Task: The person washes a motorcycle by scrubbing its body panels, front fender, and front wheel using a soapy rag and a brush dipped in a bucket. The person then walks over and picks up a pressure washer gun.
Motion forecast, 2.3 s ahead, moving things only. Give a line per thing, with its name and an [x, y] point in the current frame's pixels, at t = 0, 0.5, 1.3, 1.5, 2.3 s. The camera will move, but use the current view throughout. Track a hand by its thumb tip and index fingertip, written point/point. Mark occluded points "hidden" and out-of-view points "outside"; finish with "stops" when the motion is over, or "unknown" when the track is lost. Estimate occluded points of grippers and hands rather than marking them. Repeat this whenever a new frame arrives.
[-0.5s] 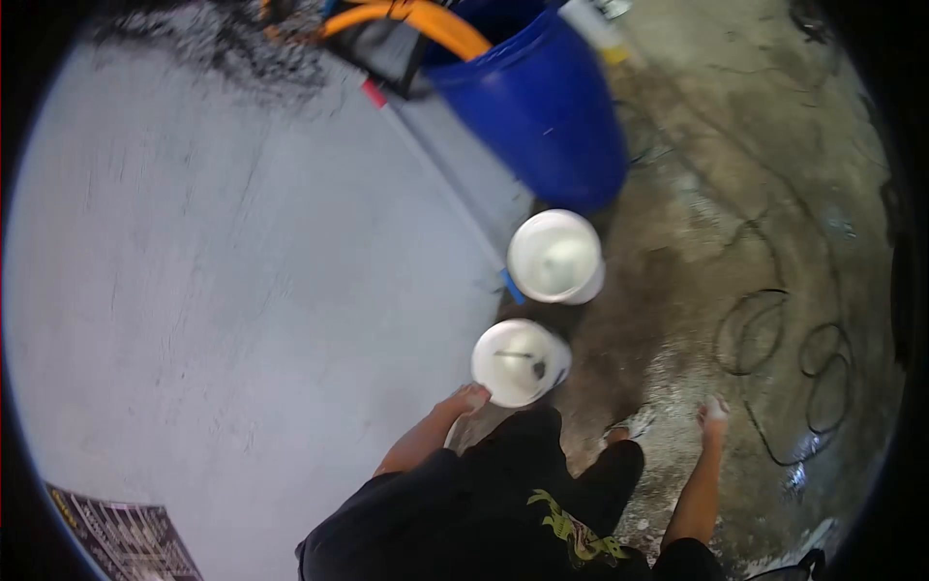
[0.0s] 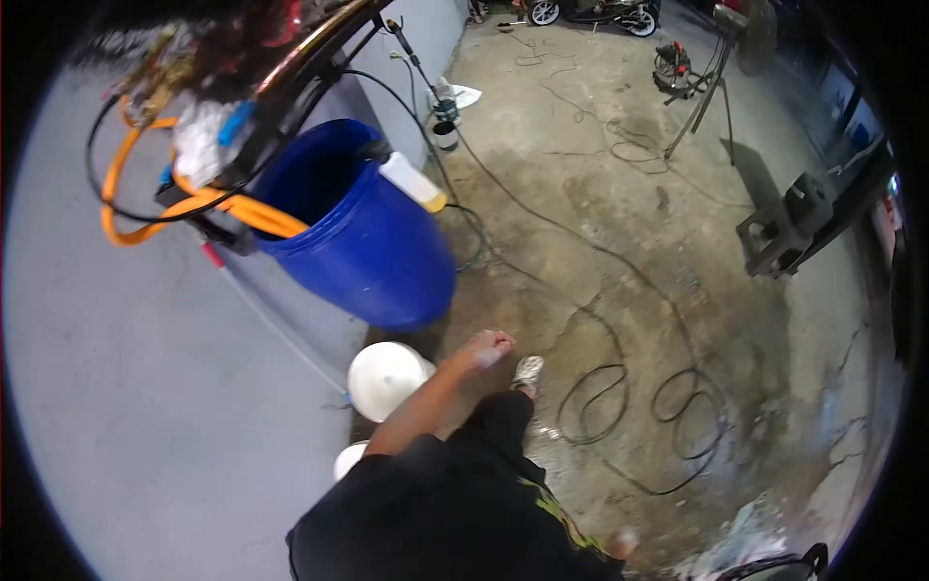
left hand: [507, 348]/[510, 348] [558, 156]/[562, 158] [514, 71]/[514, 75] [528, 79]/[528, 85] [438, 68]/[421, 81]
right hand: [634, 506]/[627, 516] [667, 331]/[665, 339] [635, 99]/[633, 101] [604, 69]/[603, 86] [542, 33]/[538, 34]

